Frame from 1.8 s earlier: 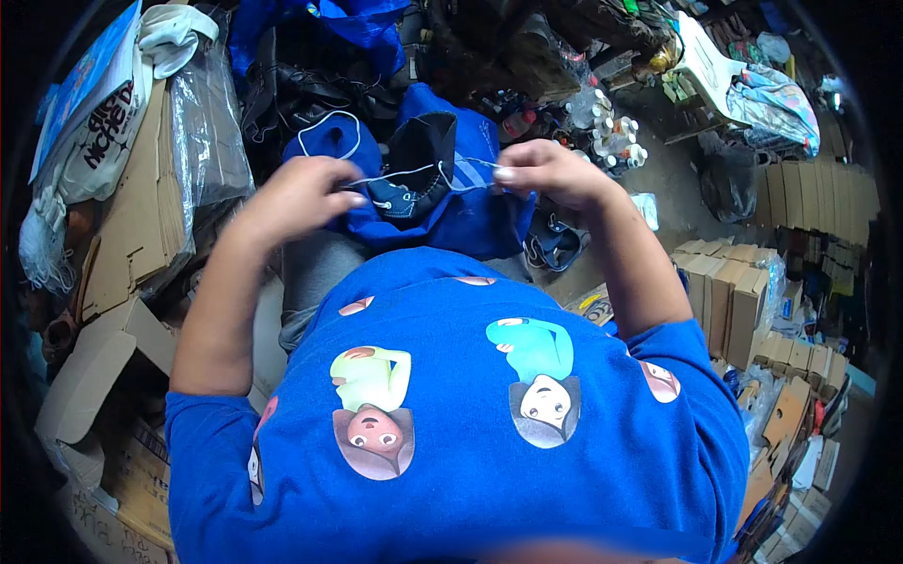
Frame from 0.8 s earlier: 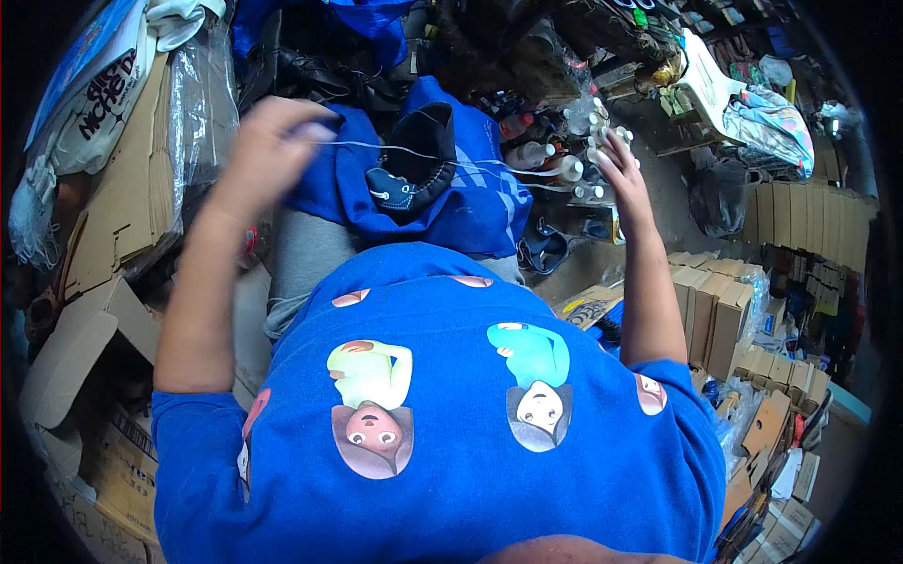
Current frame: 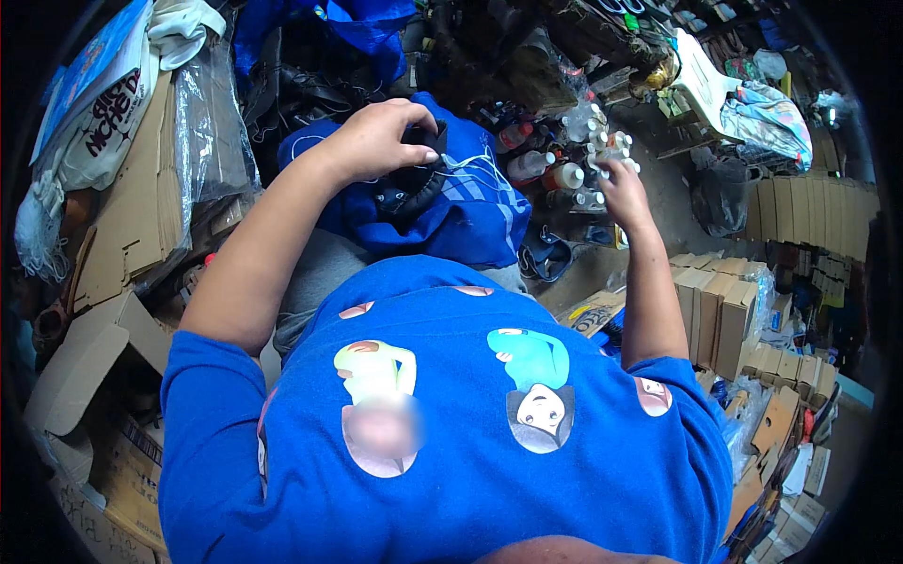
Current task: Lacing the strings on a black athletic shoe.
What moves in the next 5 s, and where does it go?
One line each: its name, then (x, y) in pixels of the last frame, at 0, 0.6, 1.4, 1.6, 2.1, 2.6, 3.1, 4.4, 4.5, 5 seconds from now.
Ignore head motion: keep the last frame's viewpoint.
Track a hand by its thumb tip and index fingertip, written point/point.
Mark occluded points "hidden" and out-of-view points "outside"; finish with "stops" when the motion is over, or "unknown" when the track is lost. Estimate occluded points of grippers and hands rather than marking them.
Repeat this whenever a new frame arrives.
white string: (466, 164) (457, 166) (453, 176) (451, 176) (450, 170) (424, 165) stops
left hand: (425, 155)/(427, 131) (434, 161)/(434, 151) (423, 155)/(446, 151) (429, 152)/(447, 148) (433, 160)/(448, 152) (379, 149)/(399, 137) (405, 176)/(412, 166) (414, 170)/(426, 161) (416, 172)/(422, 162) (411, 164)/(407, 163)
right hand: (597, 173)/(597, 162) (484, 181)/(492, 184) (479, 167)/(465, 159) (478, 170)/(464, 159) (475, 167)/(459, 160) (467, 180)/(451, 165) (473, 181)/(450, 164) (473, 176)/(449, 162) (472, 177)/(451, 162) (470, 167)/(447, 155)

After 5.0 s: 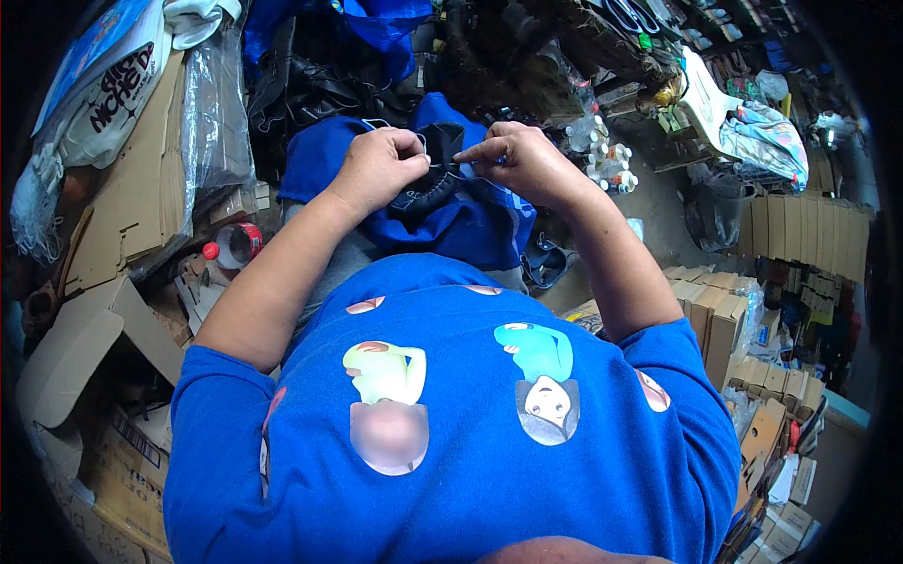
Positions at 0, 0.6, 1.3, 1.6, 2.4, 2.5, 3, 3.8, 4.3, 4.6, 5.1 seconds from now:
black athletic shoe: (432, 178) (431, 179) (433, 184) (430, 172) (432, 169) (432, 170) (410, 179) (431, 168) (424, 171) stops
white string: (443, 165) (445, 166) (445, 168) (443, 166) (443, 173) (442, 174) (434, 160) (416, 166) (435, 165) (448, 163) (442, 163)
left hand: (423, 163)/(418, 162) (423, 165)/(423, 156) (434, 172)/(433, 163) (410, 172)/(405, 164) (418, 167)/(418, 161) (417, 165)/(422, 165) (383, 173)/(388, 166) (316, 186)/(318, 183) (340, 192)/(342, 176) (63, 167)/(56, 164) (405, 170)/(397, 165)
right hand: (482, 170)/(460, 157) (475, 177)/(458, 161) (458, 172)/(453, 162) (474, 161)/(481, 157) (475, 166)/(476, 162) (470, 167)/(470, 164) (535, 130)/(535, 132) (449, 155)/(461, 148) (503, 189)/(490, 171) (656, 210)/(658, 203) (474, 168)/(481, 173)

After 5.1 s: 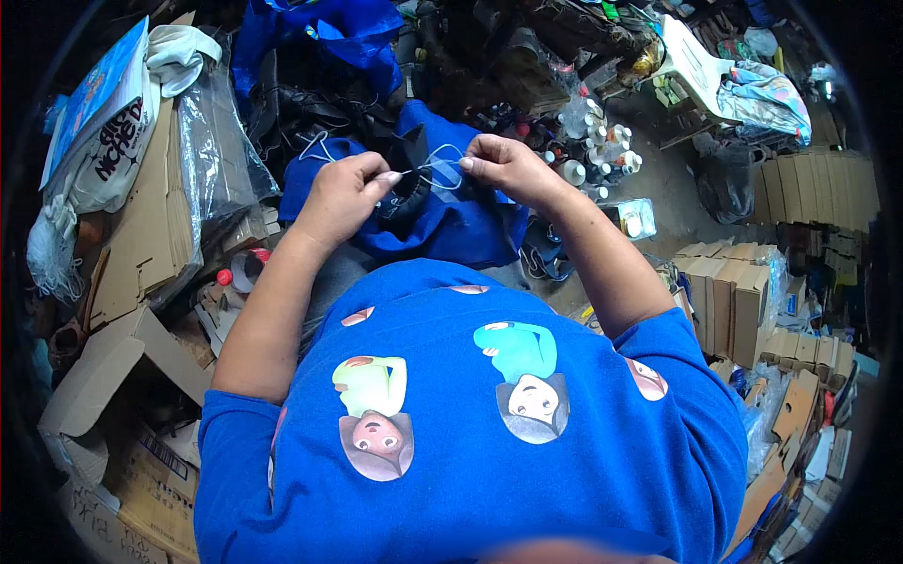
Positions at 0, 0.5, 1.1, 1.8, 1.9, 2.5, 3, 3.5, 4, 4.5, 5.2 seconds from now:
black athletic shoe: (405, 183) (405, 183) (405, 188) (414, 186) (413, 185) (411, 175) (411, 175) (422, 169) (417, 182) (410, 196) (410, 187)
white string: (427, 168) (423, 170) (442, 167) (431, 174) (417, 174) (423, 168) (434, 168) (343, 172) (458, 184) (444, 194) (436, 189)
left hand: (390, 180)/(384, 175) (273, 211)/(269, 226) (422, 169)/(420, 151) (417, 175)/(436, 162) (417, 173)/(432, 159) (290, 173)/(278, 193) (265, 113)/(268, 143) (420, 218)/(411, 190) (407, 185)/(412, 169) (433, 174)/(427, 153) (416, 168)/(440, 156)
right hand: (459, 168)/(467, 172) (472, 158)/(482, 161) (457, 151)/(448, 146) (465, 172)/(448, 171) (462, 173)/(446, 173) (655, 132)/(628, 123) (550, 198)/(561, 205) (431, 157)/(441, 130) (430, 149)/(450, 147) (454, 202)/(479, 215) (473, 181)/(454, 172)

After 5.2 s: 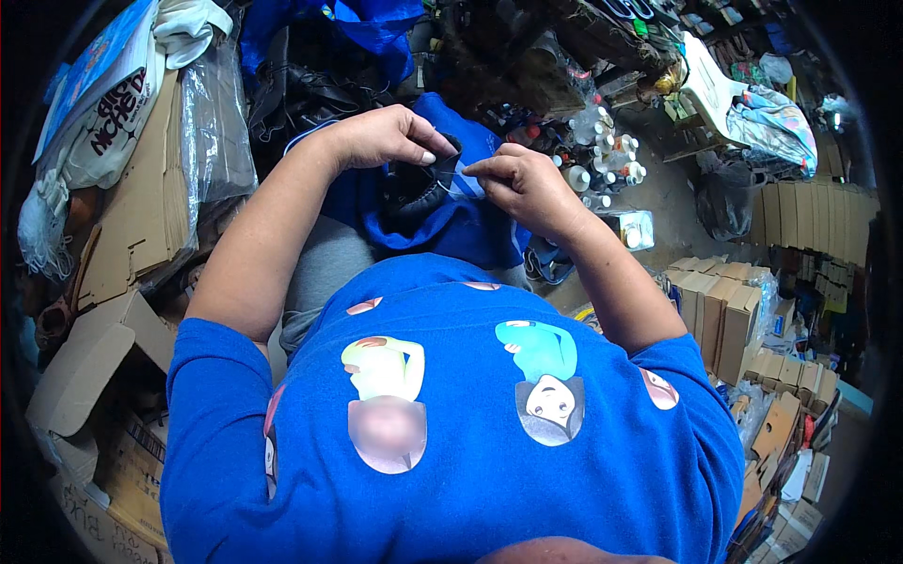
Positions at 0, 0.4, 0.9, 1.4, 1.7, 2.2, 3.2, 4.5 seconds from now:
white string: (450, 189) (452, 189) (452, 179) (406, 169) (400, 174) (396, 176) (432, 174) (435, 174)
left hand: (430, 165)/(455, 154) (438, 163)/(457, 153) (442, 164)/(457, 155) (287, 148)/(273, 151) (285, 176)/(309, 153) (337, 218)/(340, 211) (405, 181)/(419, 173) (424, 182)/(423, 173)
right hand: (487, 183)/(469, 172) (486, 175)/(468, 165) (479, 177)/(464, 171) (474, 189)/(452, 179) (469, 201)/(449, 183) (473, 196)/(453, 180) (478, 175)/(454, 170) (452, 178)/(446, 167)

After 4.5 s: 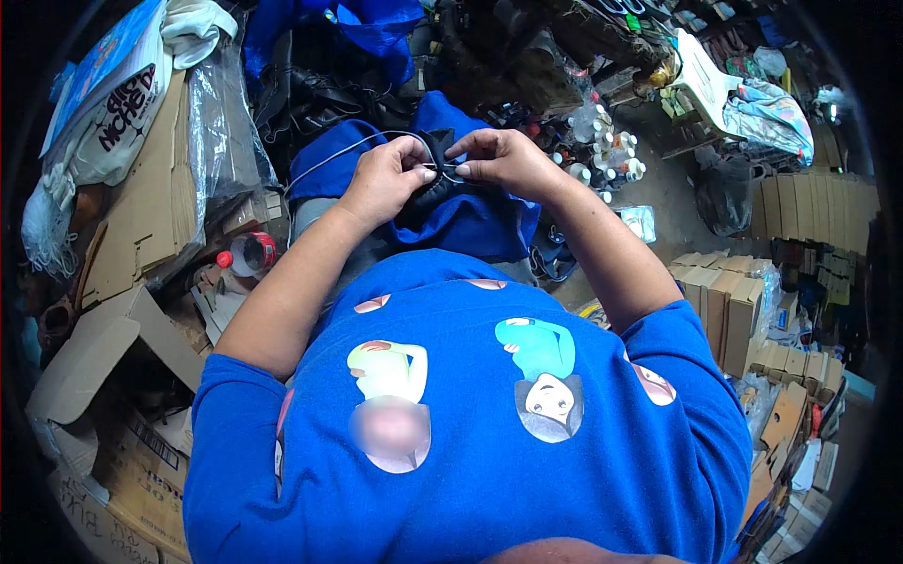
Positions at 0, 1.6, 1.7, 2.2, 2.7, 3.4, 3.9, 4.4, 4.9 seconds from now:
left hand: (429, 176)/(428, 168) (281, 191)/(283, 189) (294, 135)/(297, 132) (55, 182)/(51, 180) (424, 161)/(423, 136) (436, 166)/(446, 156) (434, 169)/(452, 159) (427, 162)/(443, 140) (433, 161)/(435, 148)
right hand: (457, 172)/(450, 162) (541, 133)/(535, 133) (523, 62)/(506, 73) (645, 189)/(647, 181) (478, 156)/(454, 142) (471, 176)/(460, 166) (472, 168)/(465, 168) (469, 157)/(458, 151) (465, 161)/(460, 160)

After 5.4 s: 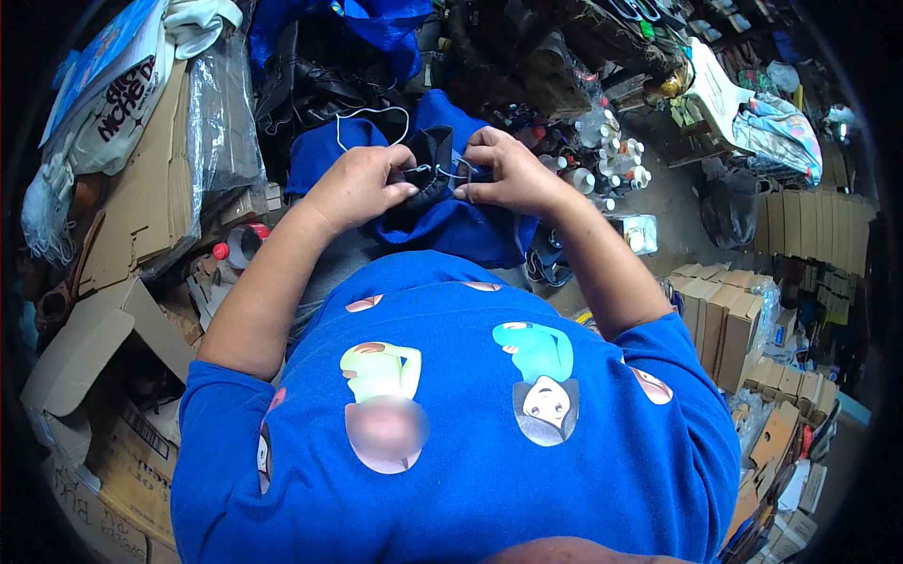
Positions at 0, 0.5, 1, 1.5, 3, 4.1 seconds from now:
white string: (440, 172) (446, 165) (442, 165) (333, 169) (455, 185) (448, 177)
left hand: (411, 192)/(405, 172) (338, 92)/(342, 134) (311, 102)/(325, 131) (423, 211)/(423, 185) (434, 168)/(459, 156) (442, 168)/(459, 158)
right hand: (460, 186)/(467, 169) (534, 121)/(525, 158) (578, 152)/(560, 166) (438, 156)/(456, 143) (484, 187)/(472, 175) (460, 183)/(449, 174)

